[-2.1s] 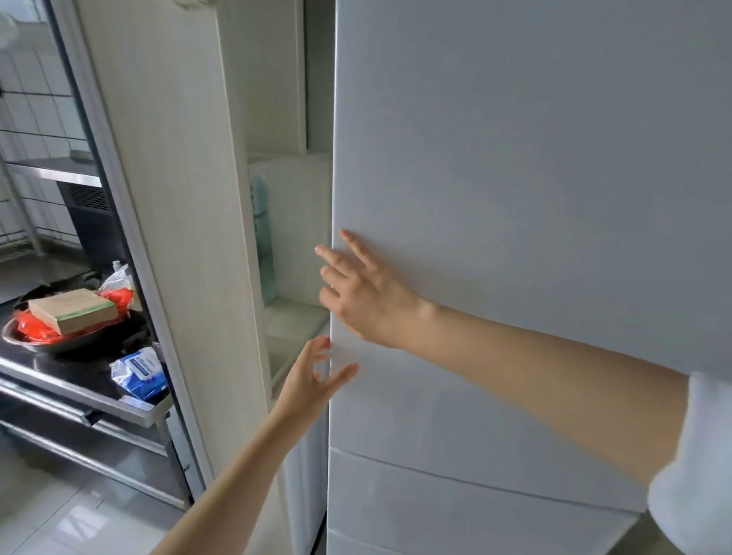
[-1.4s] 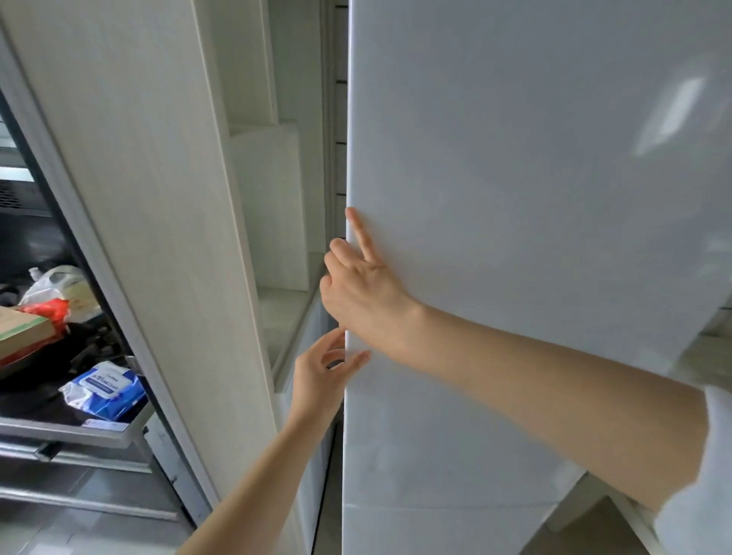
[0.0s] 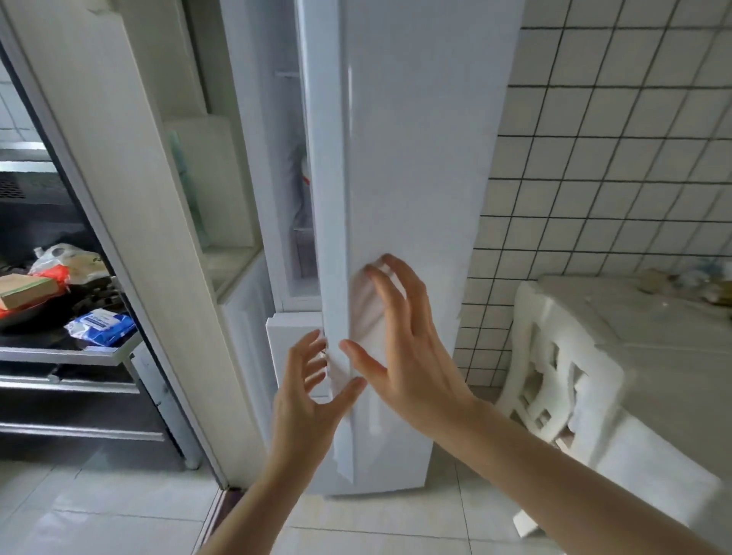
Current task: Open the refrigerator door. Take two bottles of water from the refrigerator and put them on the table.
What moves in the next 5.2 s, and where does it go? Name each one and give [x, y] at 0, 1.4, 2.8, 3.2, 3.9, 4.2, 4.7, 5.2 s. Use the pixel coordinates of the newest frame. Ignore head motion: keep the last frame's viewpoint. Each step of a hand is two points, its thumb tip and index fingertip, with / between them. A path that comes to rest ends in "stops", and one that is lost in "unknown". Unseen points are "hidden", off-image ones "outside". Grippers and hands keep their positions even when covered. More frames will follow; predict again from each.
white upper refrigerator door: [400, 206] [536, 203] [582, 244] stops
clear water bottle with red label: hidden [316, 181] [316, 181] [316, 181] [316, 181] [316, 177] [317, 186] [318, 198]
left hand: [369, 382]/[328, 331] outside [412, 328]/[402, 303] [319, 279]/[315, 266] [323, 191]/[314, 180] [325, 183]/[316, 170] [332, 192]/[314, 184] [331, 198]/[308, 186]
right hand: [341, 337]/[368, 265] outside [460, 301]/[461, 270] [361, 263]/[365, 243] [344, 176]/[351, 173] [333, 167]/[344, 158] [326, 175]/[344, 167] [334, 179]/[351, 162]

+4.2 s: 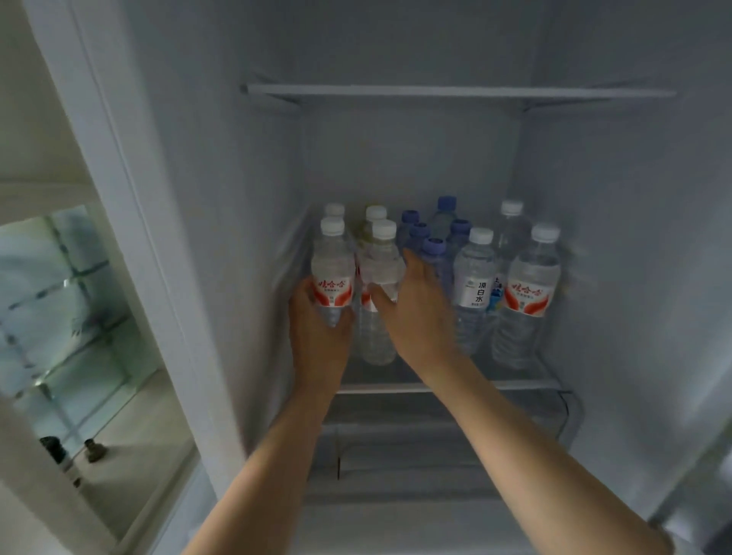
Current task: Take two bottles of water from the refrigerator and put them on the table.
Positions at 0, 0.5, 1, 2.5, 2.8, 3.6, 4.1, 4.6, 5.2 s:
clear water bottle with red label: [332, 284] [333, 287] [335, 319] hidden hidden hidden hidden hidden outside
clear water bottle with red label: [380, 292] [376, 291] [394, 297] hidden hidden hidden hidden hidden outside
left hand: [351, 306]/[335, 285] [363, 310]/[328, 292] [362, 331]/[316, 307] unknown
right hand: [370, 281]/[392, 256] [354, 285]/[388, 265] [372, 303]/[406, 265] unknown

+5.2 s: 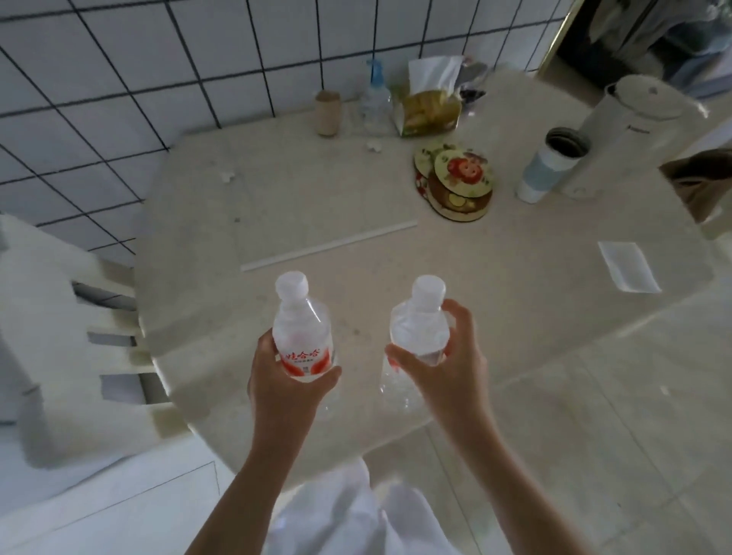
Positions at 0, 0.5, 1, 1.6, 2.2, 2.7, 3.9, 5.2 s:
clear water bottle with red label: [304, 346] [249, 244] [251, 235] [248, 237] [245, 237] [257, 252] hidden hidden
clear water bottle with red label: [415, 341] [323, 219] [296, 206] [294, 216] [294, 223] [304, 240] hidden hidden
left hand: [343, 370]/[292, 333] [288, 267]/[241, 248] [282, 263]/[236, 245] [288, 262]/[232, 245] [270, 264]/[234, 251] [292, 366]/[287, 351] outside unknown
right hand: [389, 355]/[432, 308] [307, 254]/[340, 207] [285, 240]/[306, 199] [281, 249]/[307, 209] [288, 250]/[314, 215] [345, 323]/[345, 312] outside outside

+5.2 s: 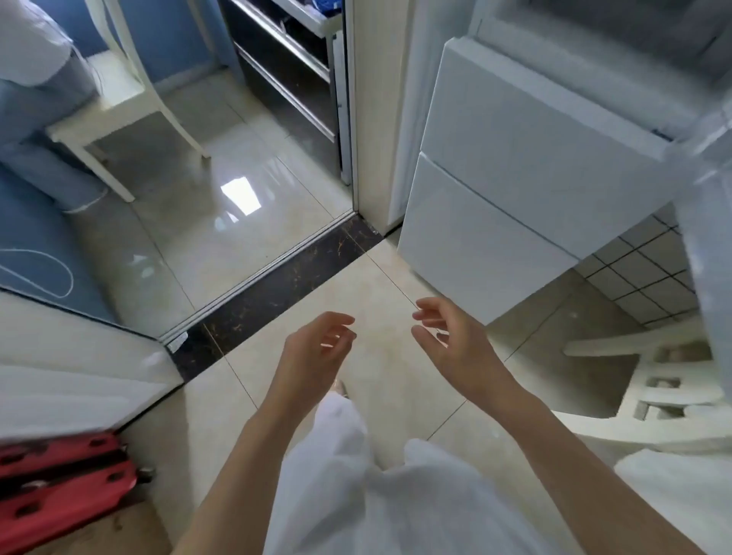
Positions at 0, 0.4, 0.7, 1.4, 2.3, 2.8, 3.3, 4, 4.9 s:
blue water bottle with blue cap: hidden hidden hidden outside outside outside outside outside [510, 51]
clear water bottle with white label: hidden hidden hidden outside outside outside outside outside [552, 72]
left hand: [347, 333]/[355, 324] [353, 201]/[364, 193] [414, 132]/[424, 128] outside outside outside outside outside [486, 68]/[515, 22]
right hand: [414, 327]/[416, 305] [414, 213]/[422, 199] [476, 139]/[487, 128] outside outside outside outside outside [517, 50]/[573, 65]

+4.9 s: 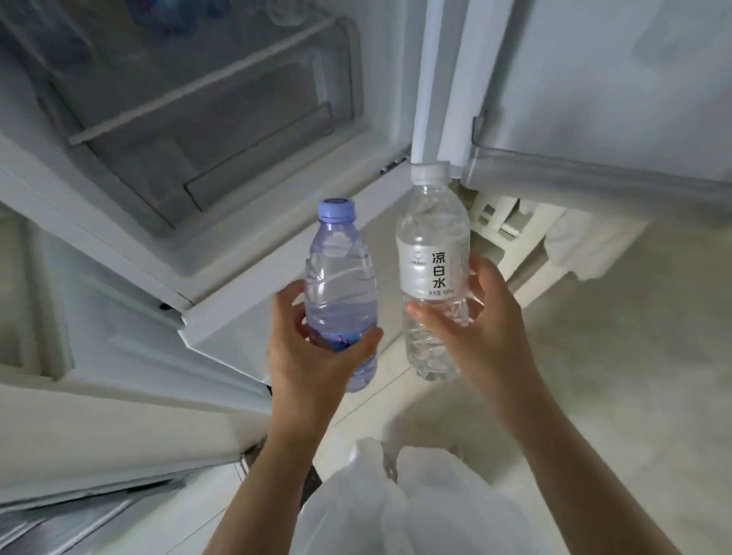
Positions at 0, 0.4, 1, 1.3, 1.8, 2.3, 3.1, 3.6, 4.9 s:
blue water bottle with blue cap: [341, 298] [506, 384] outside outside outside outside outside outside [656, 51]
clear water bottle with white label: [433, 272] [636, 433] outside outside outside outside outside outside [671, 39]
left hand: [384, 341]/[318, 287] [540, 443]/[495, 366] outside outside outside outside outside outside [668, 53]/[656, 44]
right hand: [408, 307]/[445, 253] [608, 463]/[657, 414] outside outside outside outside outside outside [683, 43]/[677, 26]

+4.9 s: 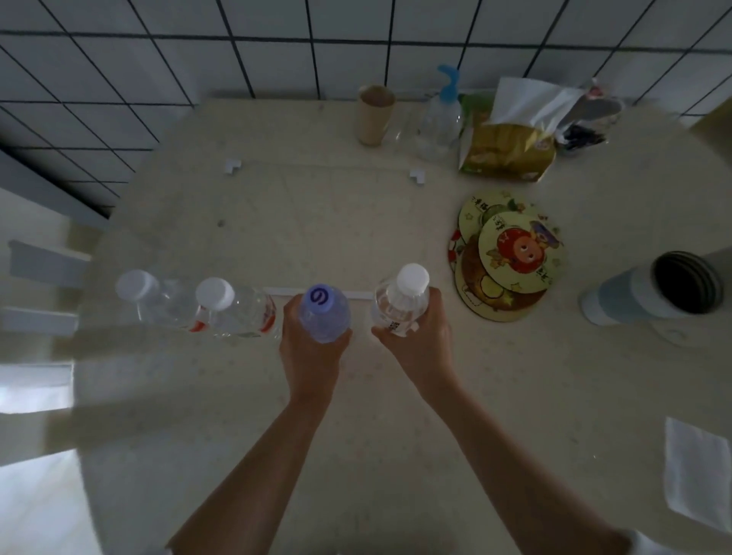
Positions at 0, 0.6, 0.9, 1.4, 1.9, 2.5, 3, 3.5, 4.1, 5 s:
clear water bottle with white label: [400, 302] [394, 317] [399, 309] [395, 308] [395, 308] [395, 308] hidden hidden hidden hidden
left hand: [352, 328]/[318, 305] [351, 325]/[317, 298] [348, 329]/[312, 299] [302, 393]/[305, 378] outside outside outside outside outside outside
right hand: [375, 331]/[410, 292] [372, 342]/[400, 302] [380, 339]/[416, 299] [381, 410]/[393, 378] outside outside outside outside outside outside

